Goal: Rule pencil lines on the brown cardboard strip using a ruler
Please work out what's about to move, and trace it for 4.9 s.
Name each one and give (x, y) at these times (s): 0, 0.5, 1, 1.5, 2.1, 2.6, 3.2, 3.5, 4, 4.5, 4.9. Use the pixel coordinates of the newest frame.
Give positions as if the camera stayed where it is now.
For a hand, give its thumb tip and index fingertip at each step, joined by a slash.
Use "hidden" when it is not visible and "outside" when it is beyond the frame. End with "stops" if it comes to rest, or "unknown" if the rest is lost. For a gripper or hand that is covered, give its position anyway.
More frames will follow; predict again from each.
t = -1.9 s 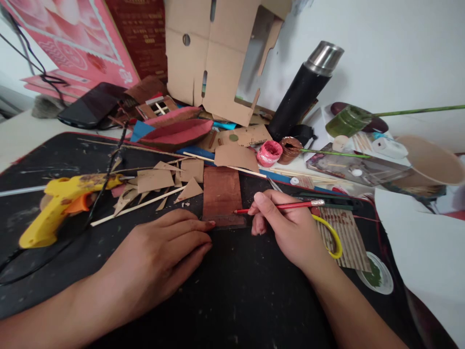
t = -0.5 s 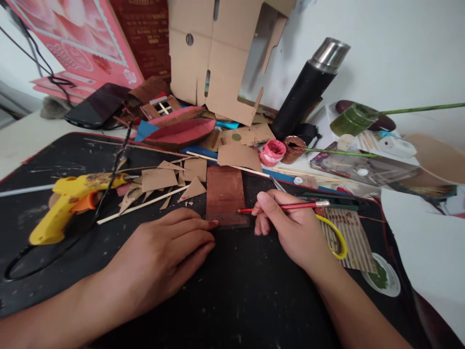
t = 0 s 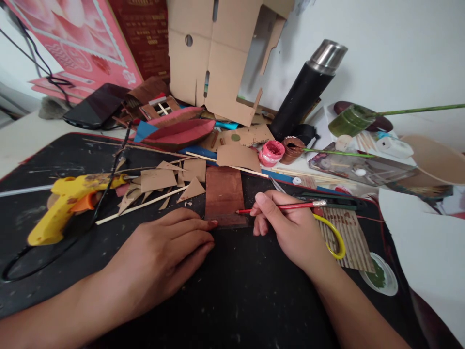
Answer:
red pencil: (280, 207) (281, 210) (282, 207) (281, 207) (284, 206) (278, 211) (280, 209) (283, 207) (287, 205) stops
right hand: (255, 192)/(253, 215) (254, 192)/(254, 219) (255, 190)/(254, 215) (255, 191)/(252, 216) (258, 188)/(255, 214) (252, 194)/(248, 218) (254, 192)/(250, 217) (257, 190)/(252, 215) (261, 186)/(260, 212) (260, 187)/(260, 215) (262, 185)/(263, 212)

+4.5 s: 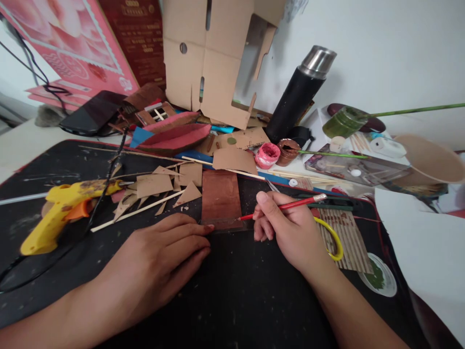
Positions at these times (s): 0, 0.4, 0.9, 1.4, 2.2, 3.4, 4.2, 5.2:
red pencil: (282, 207) (285, 206) (286, 207) (287, 206) (282, 209) (269, 224) (274, 215) (277, 211)
right hand: (255, 190)/(256, 218) (257, 189)/(259, 215) (258, 188)/(257, 215) (258, 187)/(259, 214) (257, 192)/(256, 218) (238, 212)/(231, 233) (250, 198)/(243, 222) (256, 192)/(250, 220)

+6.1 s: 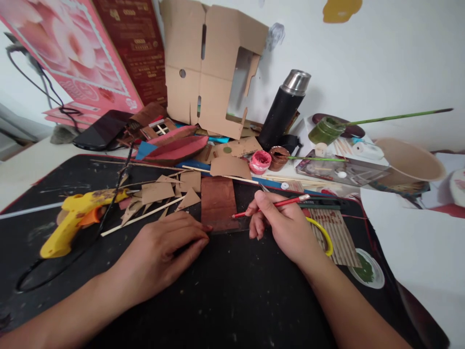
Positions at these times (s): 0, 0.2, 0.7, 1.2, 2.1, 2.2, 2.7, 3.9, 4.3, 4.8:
red pencil: (271, 207) (271, 207) (271, 206) (269, 207) (267, 208) (267, 208) (264, 211) (262, 215) (264, 210) (261, 213)
right hand: (254, 189)/(248, 214) (254, 190)/(248, 215) (256, 186)/(248, 212) (252, 189)/(247, 214) (246, 192)/(243, 216) (247, 192)/(243, 216) (242, 198)/(239, 221) (238, 204)/(234, 223) (246, 196)/(238, 216) (241, 198)/(234, 216)

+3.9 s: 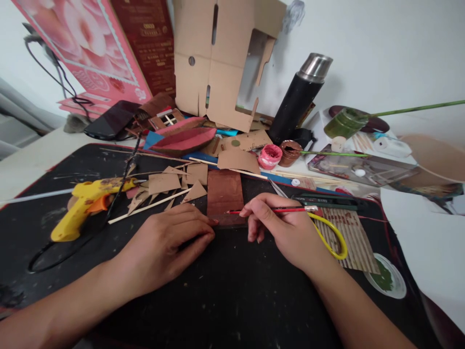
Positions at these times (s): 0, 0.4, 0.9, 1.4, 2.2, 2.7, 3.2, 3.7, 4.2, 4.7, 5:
red pencil: (272, 210) (275, 206) (271, 209) (258, 216) stops
right hand: (247, 197)/(241, 218) (257, 189)/(245, 211) (250, 192)/(241, 210) (240, 202)/(234, 220) stops

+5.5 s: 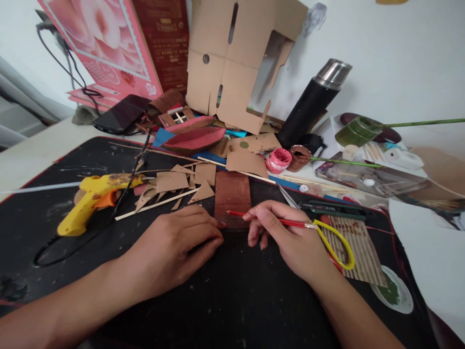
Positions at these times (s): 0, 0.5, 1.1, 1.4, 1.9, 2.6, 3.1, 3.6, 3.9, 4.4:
red pencil: (271, 220) (274, 214) (274, 214) (275, 215) (291, 210) (290, 210) (290, 211) (297, 210) (294, 211) (298, 213)
left hand: (220, 238)/(225, 245) (219, 236)/(226, 244) (219, 236)/(227, 242) (219, 238)/(226, 243) (218, 238)/(224, 244) (219, 237)/(224, 243) (219, 237)/(223, 243) (218, 237)/(226, 241) (220, 233)/(226, 224) (220, 234)/(225, 222)
right hand: (252, 205)/(243, 222) (258, 200)/(246, 217) (256, 198)/(244, 218) (257, 199)/(245, 218) (273, 188)/(265, 215) (271, 189)/(266, 215) (270, 189)/(266, 215) (279, 187)/(271, 212) (278, 187)/(268, 212) (283, 188)/(270, 213)

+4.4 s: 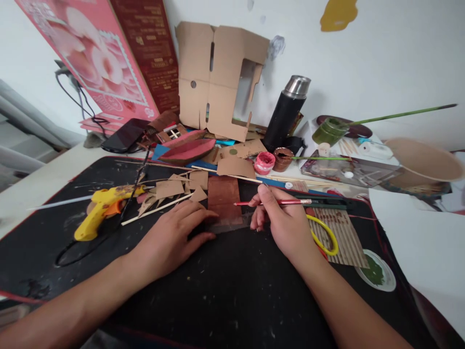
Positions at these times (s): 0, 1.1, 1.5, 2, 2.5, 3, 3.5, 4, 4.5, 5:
red pencil: (272, 203) (270, 201) (269, 201) (269, 199) (268, 201) (267, 200) (267, 199) (267, 199) (257, 205) (250, 207)
right hand: (257, 182)/(252, 206) (256, 182)/(251, 204) (254, 182)/(250, 204) (253, 183)/(249, 205) (252, 185)/(247, 207) (252, 184)/(247, 205) (252, 184)/(247, 204) (251, 183)/(247, 204) (240, 189)/(237, 214) (231, 194)/(229, 217)

